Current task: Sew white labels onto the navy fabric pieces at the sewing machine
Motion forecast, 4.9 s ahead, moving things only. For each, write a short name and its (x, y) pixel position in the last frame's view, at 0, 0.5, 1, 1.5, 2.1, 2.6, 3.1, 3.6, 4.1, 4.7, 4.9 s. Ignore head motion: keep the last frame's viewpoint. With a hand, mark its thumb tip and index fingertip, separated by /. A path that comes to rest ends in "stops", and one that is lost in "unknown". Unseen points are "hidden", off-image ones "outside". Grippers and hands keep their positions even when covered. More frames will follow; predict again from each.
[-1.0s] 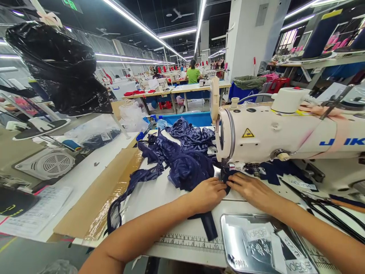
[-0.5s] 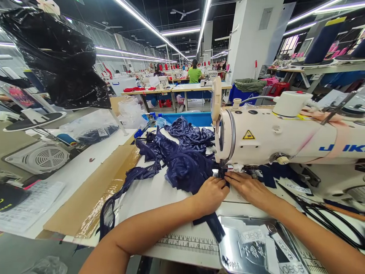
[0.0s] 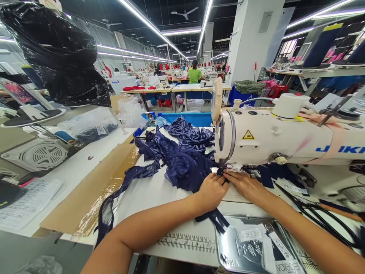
navy satin bra piece: (187, 169) (186, 169) (182, 162) (181, 165) (182, 165) (180, 163) (180, 162) (181, 162) (186, 156) stops
left hand: (223, 189)/(224, 187) (224, 187)/(227, 181) (197, 173)/(206, 169) (217, 178)/(216, 180) (212, 187)/(220, 183) (212, 186)/(220, 182) (210, 180)/(218, 177) (213, 177)/(209, 173) (213, 175)/(217, 168) stops
right hand: (238, 181)/(223, 176) (235, 179)/(222, 174) (228, 187)/(220, 181) (229, 183)/(220, 180) (230, 185)/(222, 182) (230, 184)/(222, 181) (228, 183)/(222, 176) (227, 182)/(227, 175) (242, 187)/(232, 188) (237, 185)/(229, 188) (235, 185)/(226, 186)

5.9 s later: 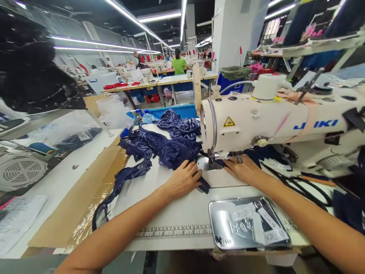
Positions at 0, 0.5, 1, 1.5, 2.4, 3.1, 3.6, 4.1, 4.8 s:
navy satin bra piece: (177, 152) (178, 158) (176, 159) (174, 162) (172, 162) (173, 159) stops
small navy fastener tab: hidden hidden hidden hidden hidden hidden (227, 165) (227, 165) (217, 173)
left hand: (201, 183)/(201, 173) (212, 180)/(211, 183) (216, 181)/(213, 183) (214, 179)/(208, 180) (210, 175)/(206, 180) (214, 180)/(208, 182) (211, 173)/(208, 177) (209, 179)/(206, 181) (207, 177)/(205, 181)
right hand: (225, 165)/(224, 161) (241, 200)/(242, 203) (240, 216)/(237, 225) (249, 224)/(236, 229) (211, 173)/(216, 176) (218, 174)/(219, 176) (251, 149)/(247, 151) (236, 164)/(234, 162) (220, 170)/(221, 176)

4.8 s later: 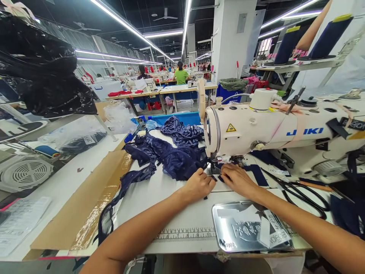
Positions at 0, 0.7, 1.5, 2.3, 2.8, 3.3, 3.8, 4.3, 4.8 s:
navy satin bra piece: (181, 163) (182, 162) (181, 162) (182, 164) (181, 163) (183, 162) (180, 160) (180, 159) (180, 155)
small navy fastener tab: (220, 177) (216, 177) (215, 176) (214, 169) (214, 167) (216, 167) (214, 167) (214, 166) hidden
left hand: (210, 180)/(209, 184) (213, 181)/(212, 182) (210, 185)/(207, 186) (215, 183)/(216, 181) (216, 178)/(216, 178) (214, 176)/(215, 175) (208, 178)/(213, 175) (205, 178)/(213, 173) (204, 172)/(211, 168)
right hand: (223, 174)/(224, 180) (219, 173)/(221, 180) (226, 186)/(217, 185) (230, 175)/(216, 171) (230, 172)/(216, 169) (226, 171)/(216, 167) (222, 179)/(215, 174) (220, 179)/(215, 171) (220, 174)/(215, 166)

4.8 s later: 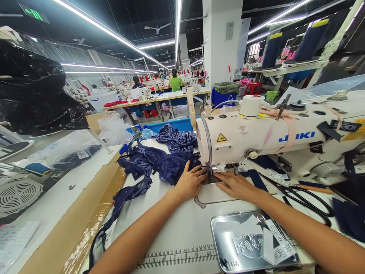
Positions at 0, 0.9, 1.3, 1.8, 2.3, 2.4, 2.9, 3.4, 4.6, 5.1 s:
navy satin bra piece: (175, 166) (177, 164) (177, 164) (175, 164) (174, 163) (175, 163) (183, 167) stops
left hand: (202, 182)/(208, 177) (204, 178)/(207, 172) (204, 177)/(207, 173) (205, 174)/(207, 170) (204, 174)/(206, 169) (204, 175)/(206, 171) (182, 208)/(185, 214) (181, 208)/(180, 213) (174, 206)/(171, 215) (183, 215)/(178, 218)
right hand: (218, 183)/(213, 175) (232, 186)/(228, 192) (229, 187)/(226, 194) (225, 187)/(221, 193) unknown

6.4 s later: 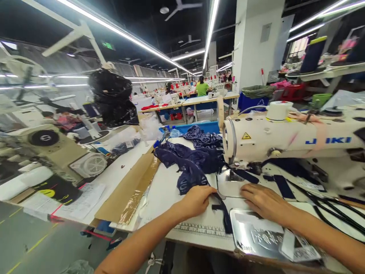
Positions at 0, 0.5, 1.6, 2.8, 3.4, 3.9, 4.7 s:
small white label: hidden hidden hidden (263, 213) (236, 187) (241, 190) (237, 190)
left hand: (207, 200)/(218, 196) (227, 202)/(236, 211) (240, 189)/(235, 192) (250, 199)/(242, 200) (239, 188)/(234, 194) (245, 192)/(237, 197) (243, 191)/(239, 192)
right hand: (247, 198)/(245, 203) (280, 195)/(279, 202) (299, 238)/(292, 240) (263, 213)/(266, 218) (240, 186)/(243, 190) (243, 188)/(246, 192) (240, 185)/(246, 192)

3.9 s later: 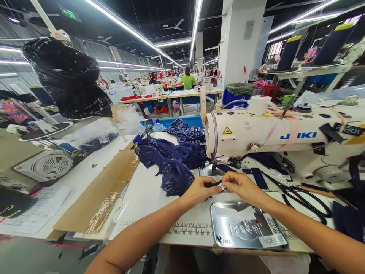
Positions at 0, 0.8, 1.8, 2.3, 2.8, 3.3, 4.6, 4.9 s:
navy bra piece with long strap: (176, 177) (174, 179) (181, 171) (179, 171) (178, 171) (178, 170) (180, 173) (180, 173)
small white label: (221, 186) (217, 186) hidden hidden hidden hidden (204, 172) (204, 172)
left hand: (224, 188)/(217, 194) (222, 188)/(219, 188) (220, 177)/(215, 181) (213, 181)/(211, 185) (212, 181)/(210, 186) (213, 180)/(211, 185) (213, 185)/(209, 189) (212, 185)/(209, 189)
right hand: (222, 184)/(225, 187) (220, 182)/(225, 188) (268, 181)/(257, 180) (265, 181)/(262, 184) (277, 180)/(268, 176) (296, 179)/(293, 185) (225, 174)/(223, 175) (221, 182)/(222, 185)

